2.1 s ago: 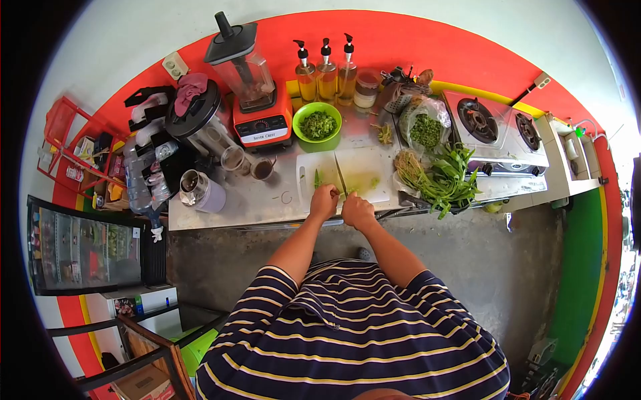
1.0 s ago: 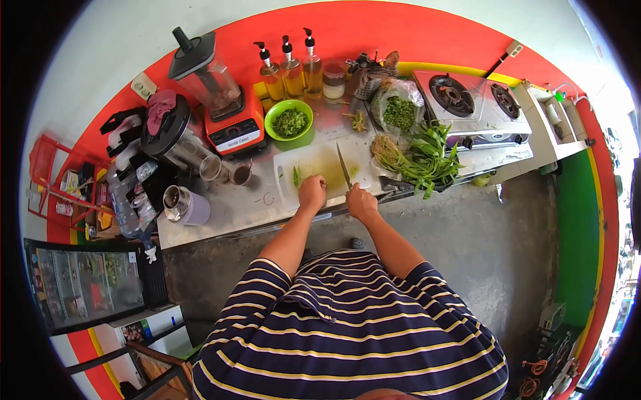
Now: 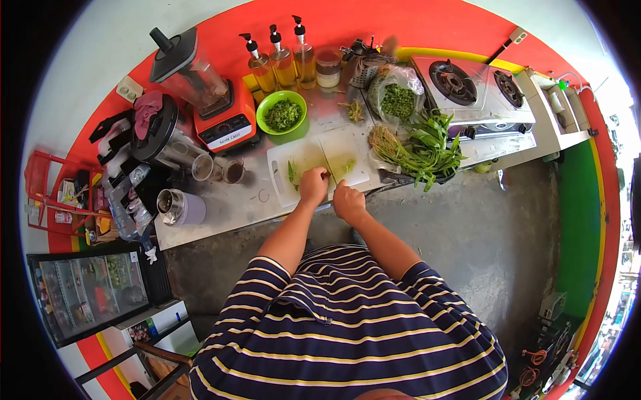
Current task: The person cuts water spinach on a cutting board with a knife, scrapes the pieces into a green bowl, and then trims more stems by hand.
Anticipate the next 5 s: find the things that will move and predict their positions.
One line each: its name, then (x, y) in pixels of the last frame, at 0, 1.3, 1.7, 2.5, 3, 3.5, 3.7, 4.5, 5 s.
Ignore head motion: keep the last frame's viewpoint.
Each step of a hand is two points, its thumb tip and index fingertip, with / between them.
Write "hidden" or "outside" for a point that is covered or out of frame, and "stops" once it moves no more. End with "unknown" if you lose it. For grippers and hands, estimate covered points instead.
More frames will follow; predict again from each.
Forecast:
kitchen knife: (330, 170) (328, 171) (328, 170) (334, 162) (341, 167) (340, 174) (349, 167) stops
thin water spinach sprig: hidden hidden hidden hidden (294, 170) (291, 170) (285, 162) (306, 171) (329, 175)
left hand: (326, 174)/(328, 172) (325, 178)/(325, 178) (325, 176)/(324, 176) (293, 172)/(294, 169) (281, 182)/(281, 177) (285, 173)/(283, 171) (283, 165)/(281, 165) (310, 168)/(309, 170) (333, 175)/(330, 173)
right hand: (340, 193)/(344, 188) (339, 197)/(344, 190) (340, 195)/(345, 189) (339, 184)/(349, 183) (346, 189)/(355, 188) (351, 193)/(357, 188) (357, 188)/(364, 183) (368, 186)/(371, 185) (369, 182)/(370, 179)

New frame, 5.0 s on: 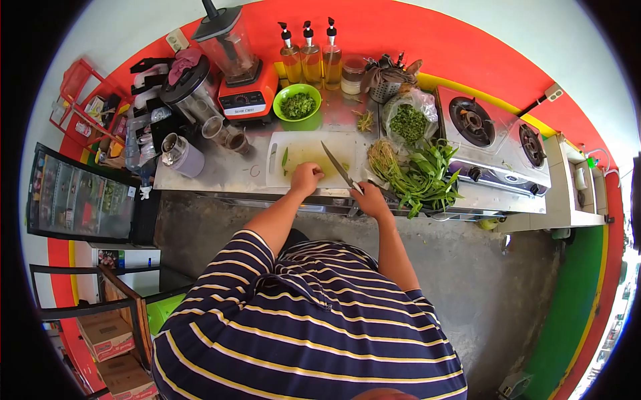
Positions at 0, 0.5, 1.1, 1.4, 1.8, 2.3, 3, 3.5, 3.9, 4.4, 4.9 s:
kitchen knife: (340, 170) (327, 174) (319, 169) (316, 166) (315, 167) (314, 168) (312, 170) stops
thin water spinach sprig: (319, 171) (315, 174) (314, 176) (314, 177) (311, 176) (310, 175) (308, 176) (312, 178) (312, 177) (308, 176) (306, 175)
left hand: (322, 172)/(320, 169) (316, 175)/(315, 171) (312, 176)/(313, 175) (310, 179)/(311, 174) (311, 177)/(312, 174) (311, 178)/(311, 175) (310, 179)/(309, 175) (308, 178)/(310, 178) (306, 177)/(310, 176) (305, 175)/(306, 172) (306, 177)/(304, 170)
right hand: (352, 188)/(356, 187) (336, 192)/(342, 191) (324, 191)/(333, 188) (325, 192)/(332, 187) (325, 197)/(331, 191) (324, 194)/(330, 186) (320, 199)/(326, 191) (322, 195)/(327, 186) (321, 195)/(326, 186) (319, 199)/(324, 190) (319, 200)/(325, 191)

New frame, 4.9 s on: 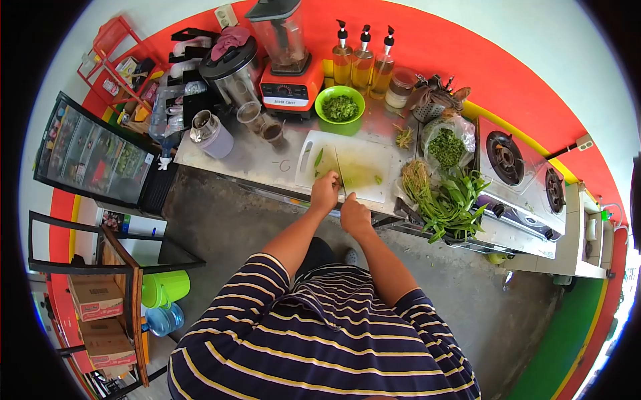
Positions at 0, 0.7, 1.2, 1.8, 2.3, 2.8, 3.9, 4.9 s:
kitchen knife: (342, 175) (355, 181) (371, 179) (363, 186) (355, 183) (353, 183) (350, 183) (346, 176)
right hand: (346, 208)/(354, 200) (359, 213)/(368, 206) (372, 207)/(380, 203) (368, 210)/(376, 205) (362, 209)/(369, 209) (356, 213)/(363, 207) (354, 212)/(361, 208) (350, 206)/(358, 201)

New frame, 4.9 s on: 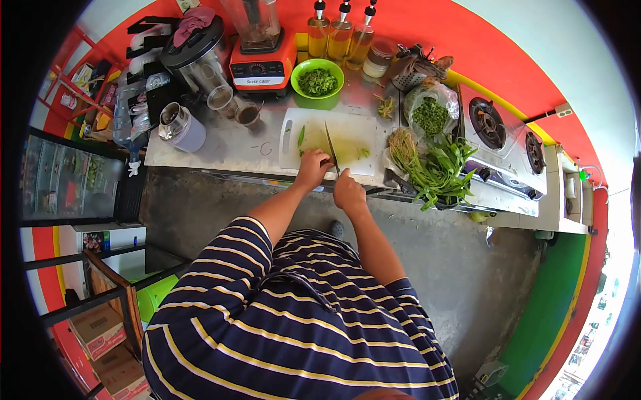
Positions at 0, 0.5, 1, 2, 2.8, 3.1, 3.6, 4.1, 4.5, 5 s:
kitchen knife: (333, 152) (332, 149) (330, 159) (356, 156) (326, 150) (336, 151) (324, 150) stops
water spinach leaf: (301, 136) (301, 136) (301, 136) (305, 140) (314, 146) (316, 147) (320, 154) stops
left hand: (332, 163)/(329, 160) (329, 162)/(328, 158) (322, 157)/(320, 153) (298, 150)/(301, 139) (312, 148)/(314, 141) (313, 151)/(316, 144) (316, 155)/(318, 153) stops
right hand: (341, 183)/(348, 176) (339, 181)/(346, 175) (337, 184)/(346, 180) (356, 180)/(363, 177) (334, 173)/(341, 171) (338, 172)/(346, 172) (333, 183)/(339, 179) (331, 180)/(335, 173) stops

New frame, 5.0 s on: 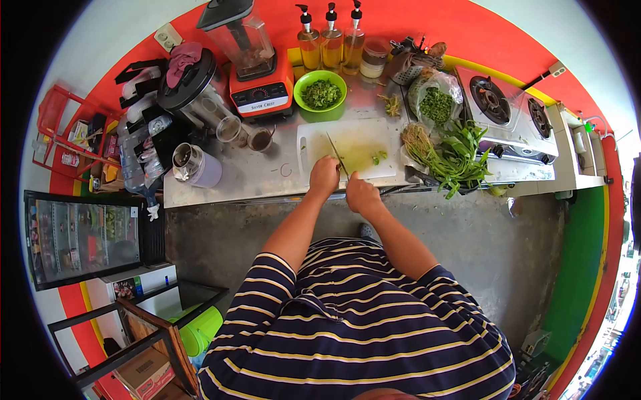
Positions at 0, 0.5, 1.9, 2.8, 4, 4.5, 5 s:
kitchen knife: (340, 159) (340, 161) (335, 161) (331, 157) (357, 160) (369, 161) (400, 155)
left hand: (335, 167)/(337, 166) (336, 166)/(335, 165) (334, 168)/(332, 166) (331, 168)/(330, 166) (322, 163)/(324, 163) (304, 159)/(297, 154) (305, 159)/(295, 153)
right hand: (354, 188)/(358, 180) (354, 190)/(358, 182) (349, 194)/(355, 185) (344, 189)/(350, 178) (362, 188)/(371, 185) (375, 188)/(382, 183) (397, 177)/(402, 174)

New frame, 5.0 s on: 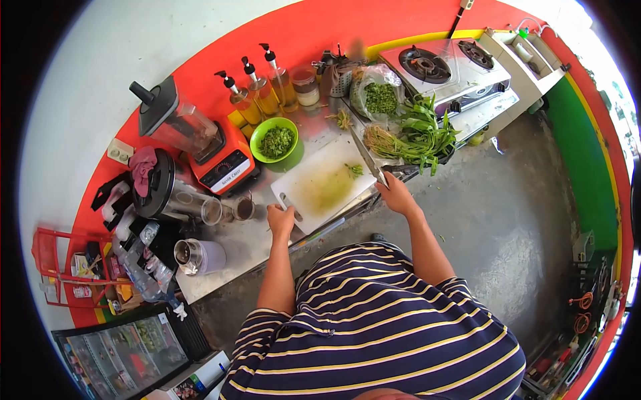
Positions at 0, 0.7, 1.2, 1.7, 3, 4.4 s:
kitchen knife: (370, 161) (380, 164) (336, 122) (312, 137) (293, 128) (292, 118)
white cutting board: (324, 181) (318, 194) (303, 160) (292, 169) (300, 176) (312, 165)
chopped water spinach pieces: (355, 170) (351, 169) (320, 122) (287, 133) (277, 140) hidden
left hand: (289, 206)/(279, 206) (294, 222)/(296, 207) (301, 197)/(290, 179) (315, 195)/(292, 189) (323, 201)/(302, 197) (315, 194)/(299, 184)
right hand: (377, 182)/(380, 177) (385, 193)/(386, 198) (362, 130)/(361, 122) (338, 120)/(331, 118) (305, 120)/(305, 120) (316, 114)/(316, 114)

